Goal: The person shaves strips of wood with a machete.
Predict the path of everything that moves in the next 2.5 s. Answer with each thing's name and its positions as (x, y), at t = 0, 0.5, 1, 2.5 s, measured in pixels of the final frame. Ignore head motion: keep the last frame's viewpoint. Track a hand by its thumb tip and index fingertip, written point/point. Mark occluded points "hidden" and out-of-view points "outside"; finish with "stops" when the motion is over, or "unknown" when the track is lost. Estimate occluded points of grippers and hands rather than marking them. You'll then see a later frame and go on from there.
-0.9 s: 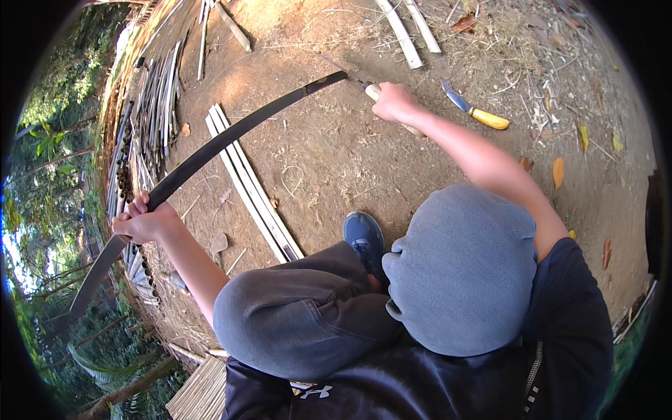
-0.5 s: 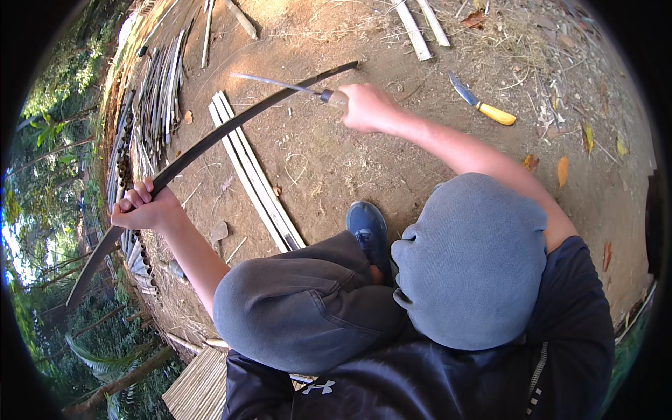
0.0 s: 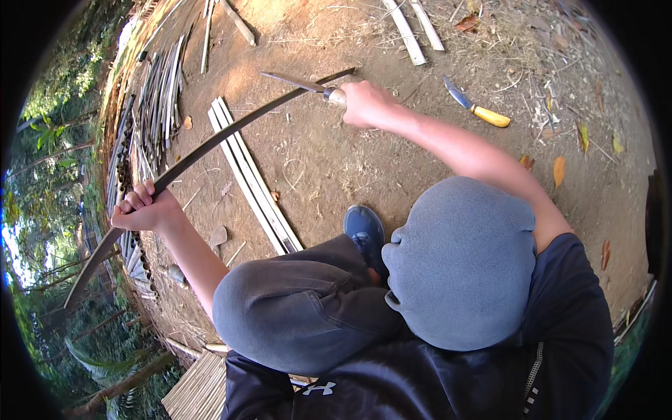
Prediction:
long dark wooden strip: (200, 150) (202, 149) (199, 148) (178, 162)
machete with wooden handle: (324, 91) (333, 97) (357, 87) (333, 102)
right hand: (357, 112)/(351, 105) (369, 115)/(365, 108) (386, 110)/(382, 103) (364, 128)/(367, 120)

